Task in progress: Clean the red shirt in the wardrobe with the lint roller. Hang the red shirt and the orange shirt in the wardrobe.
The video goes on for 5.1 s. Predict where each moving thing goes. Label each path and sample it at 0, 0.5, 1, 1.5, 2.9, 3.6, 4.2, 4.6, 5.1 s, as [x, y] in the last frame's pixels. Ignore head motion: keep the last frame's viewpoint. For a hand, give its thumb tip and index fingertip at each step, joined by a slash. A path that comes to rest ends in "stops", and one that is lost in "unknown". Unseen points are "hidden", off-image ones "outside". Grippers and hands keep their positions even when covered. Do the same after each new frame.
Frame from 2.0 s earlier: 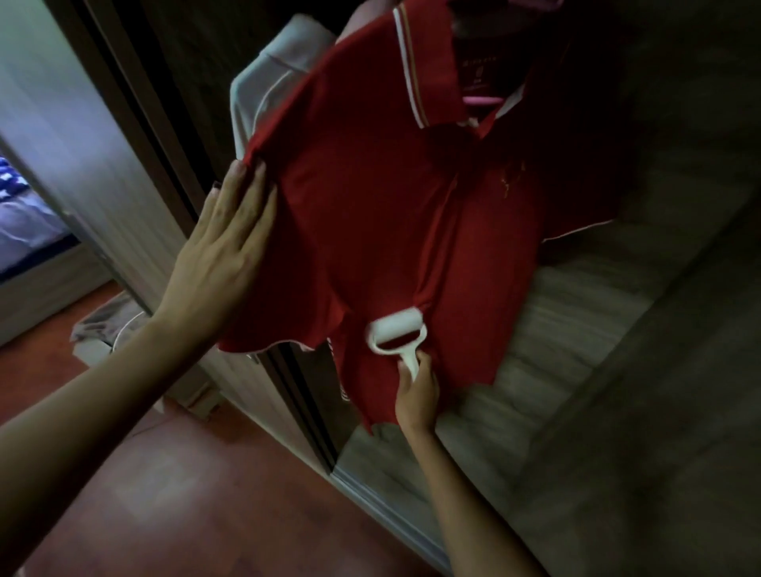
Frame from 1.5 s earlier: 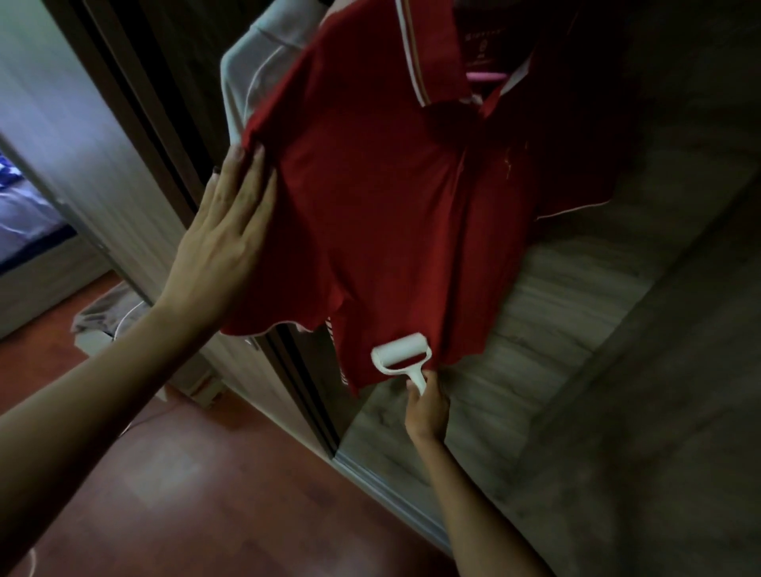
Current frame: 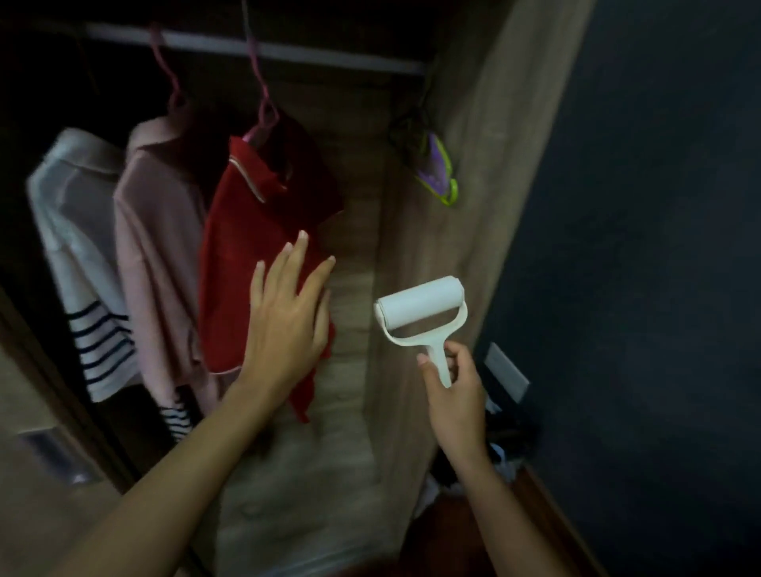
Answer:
white lint roller: [423, 318] outside outside outside hidden hidden hidden hidden hidden
left hand: [322, 296]/[327, 261] [704, 523]/[694, 473] outside outside outside outside outside outside outside
right hand: [422, 356]/[428, 351] outside outside outside outside outside outside outside outside

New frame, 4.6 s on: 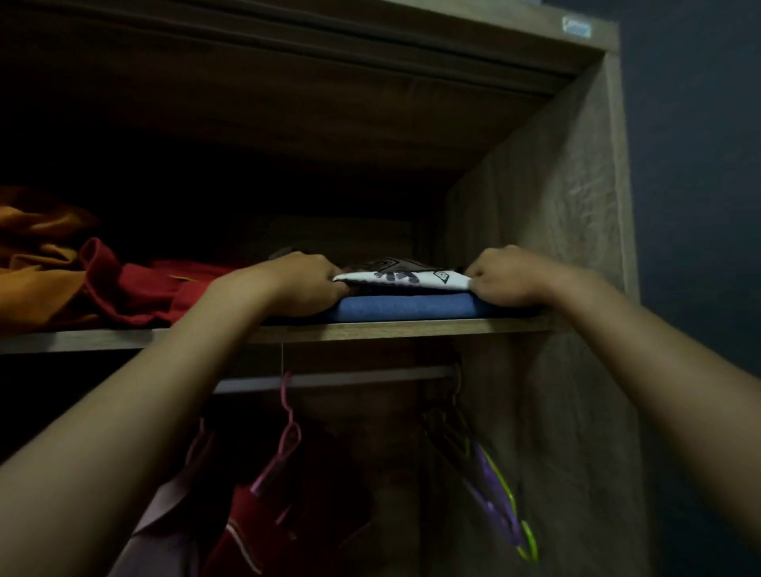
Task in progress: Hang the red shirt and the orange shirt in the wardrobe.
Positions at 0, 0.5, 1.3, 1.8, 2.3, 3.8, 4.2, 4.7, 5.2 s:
red polo shirt with yellow trim: [149, 289] [149, 289] [149, 289] [110, 290] [124, 274] outside outside outside outside
orange shirt: [38, 264] [38, 264] [38, 264] outside [52, 289] outside stops
left hand: [354, 280]/[348, 291] [381, 269]/[352, 277] [327, 292]/[324, 279] [85, 268]/[51, 203] [37, 279]/[43, 253] outside outside outside outside
right hand: [471, 276]/[470, 289] [440, 269]/[436, 275] [440, 269]/[451, 283] [102, 292]/[146, 200] [147, 268]/[162, 246] outside outside outside outside

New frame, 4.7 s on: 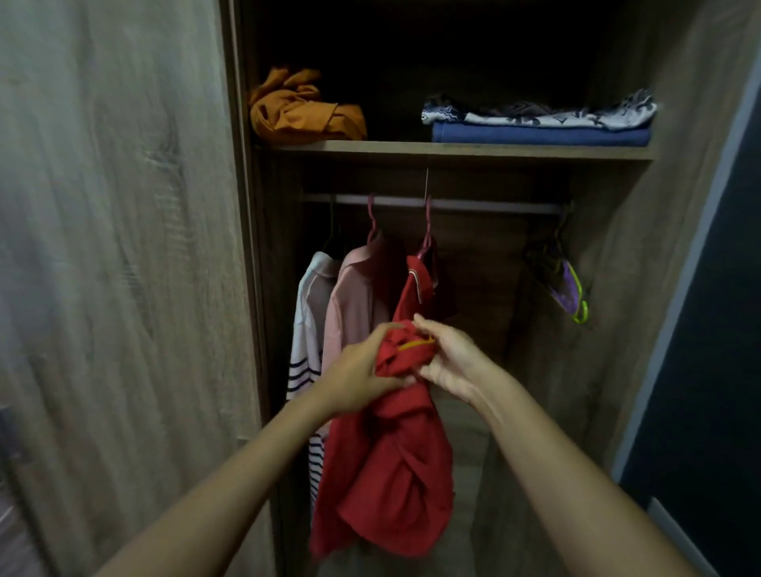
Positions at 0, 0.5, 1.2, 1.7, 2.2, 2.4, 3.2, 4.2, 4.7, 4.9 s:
red polo shirt with yellow trim: [390, 452] [391, 447] [392, 431] [423, 428] [373, 442] [382, 430] [401, 495] [434, 405] [441, 350] [437, 345]
purple plastic hanger: [566, 288] [566, 288] [566, 288] [566, 288] [566, 288] [566, 288] [566, 288] [566, 288] [566, 288] [548, 253]
left hand: [420, 386]/[406, 326] [393, 337]/[396, 325] [399, 282]/[390, 308] [415, 306]/[401, 280] [371, 315]/[368, 317] [375, 318]/[372, 312] [375, 366]/[371, 350] [427, 288]/[425, 283] [456, 264]/[451, 261] [453, 265]/[450, 262]
right hand: [409, 319]/[398, 326] [397, 347]/[394, 328] [391, 338]/[388, 342] [436, 306]/[413, 318] [399, 403]/[393, 367] [394, 372]/[388, 344] [389, 360]/[381, 348] [499, 339]/[488, 326] [527, 272]/[533, 264] [525, 270]/[539, 259]

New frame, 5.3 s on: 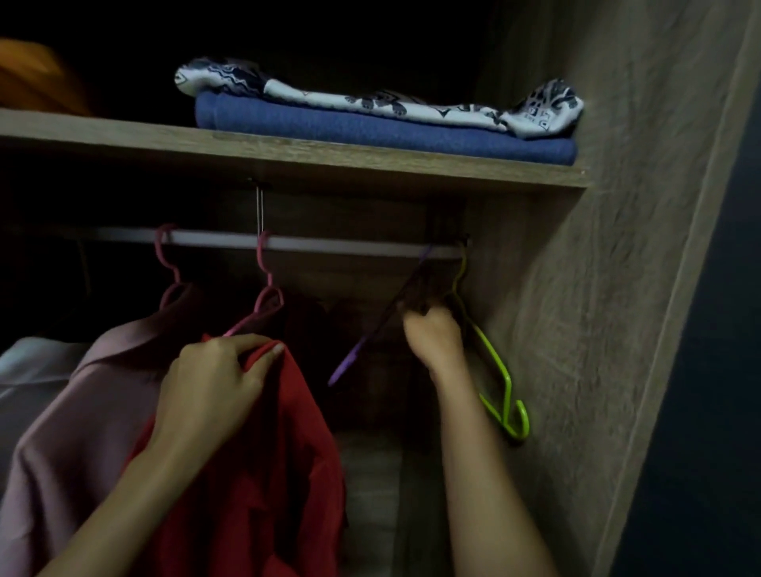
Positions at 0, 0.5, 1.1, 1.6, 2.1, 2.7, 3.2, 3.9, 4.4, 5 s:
red polo shirt with yellow trim: [262, 476] [233, 496] outside outside outside outside outside outside outside outside
purple plastic hanger: [386, 321] [345, 319] [308, 382] [191, 405] outside outside outside [236, 558] [282, 515] [297, 489]
left hand: [277, 350]/[276, 340] [246, 351]/[247, 343] [34, 373]/[43, 362] [47, 443]/[61, 454] outside outside outside outside outside outside/[257, 553]
right hand: [397, 303]/[405, 306] [375, 269]/[372, 273] [348, 321]/[341, 335] [255, 448]/[228, 468] [236, 572]/outside outside outside [272, 573]/[295, 547] [352, 491]/[384, 443] [222, 543]/[260, 549]

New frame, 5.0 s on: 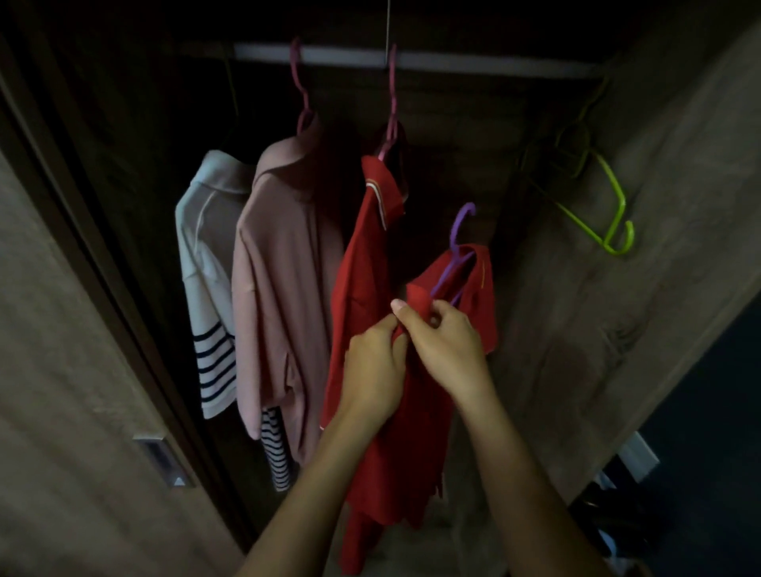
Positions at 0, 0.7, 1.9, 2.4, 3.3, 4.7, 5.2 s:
red polo shirt with yellow trim: [416, 416] [460, 312] [442, 287] [460, 278] [493, 262] stops
orange shirt: outside outside outside outside [179, 196] [315, 381] [310, 375]
purple plastic hanger: [454, 264] [488, 156] [472, 72] stops
left hand: [405, 331]/[411, 315] [370, 228]/[344, 168] [357, 252]/[379, 169] outside [112, 50]/[171, 120] [301, 323]/[301, 253] [259, 330]/[258, 323]
right hand: [395, 299]/[410, 316] [483, 214]/[494, 189] [453, 227]/[495, 161] outside [190, 141]/[225, 163] [321, 293]/[308, 295] [328, 305]/[308, 301]

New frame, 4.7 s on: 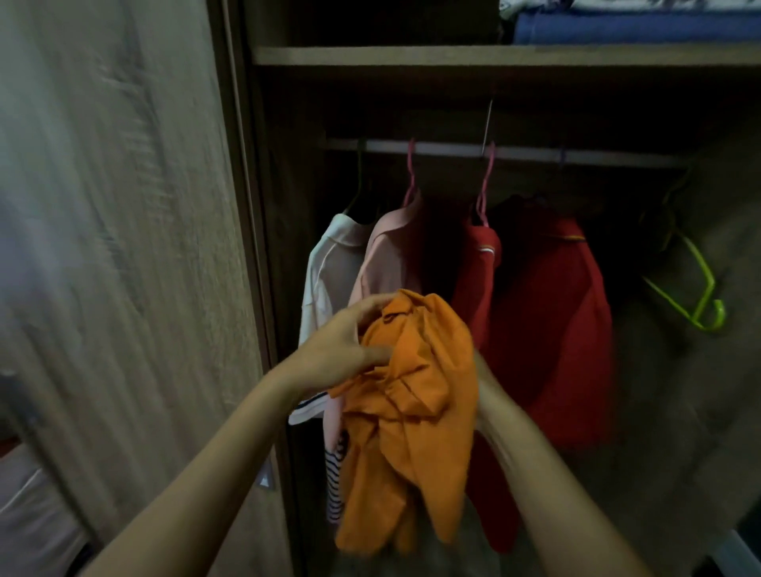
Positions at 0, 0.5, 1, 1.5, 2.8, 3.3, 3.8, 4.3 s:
orange shirt: [407, 404] [399, 401] [407, 413] [401, 426] [474, 364] [478, 355] [439, 400] [403, 444]
lime green plastic hanger: [687, 276] [687, 276] [687, 276] [687, 276] [682, 268] [631, 269] [650, 303] [508, 349]
left hand: [407, 352]/[412, 297] [369, 354]/[366, 348] [330, 260]/[340, 280] [381, 274]/[389, 276] [516, 215]/[526, 225] [501, 226]/[514, 235] [455, 250]/[462, 256] [419, 306]/[414, 328]
right hand: [421, 330]/[409, 331] [424, 342]/[408, 336] [488, 302]/[473, 316] [432, 356]/[434, 364] [646, 240]/[690, 219] [612, 214]/[620, 224] [632, 222]/[603, 254] [538, 331]/[523, 331]

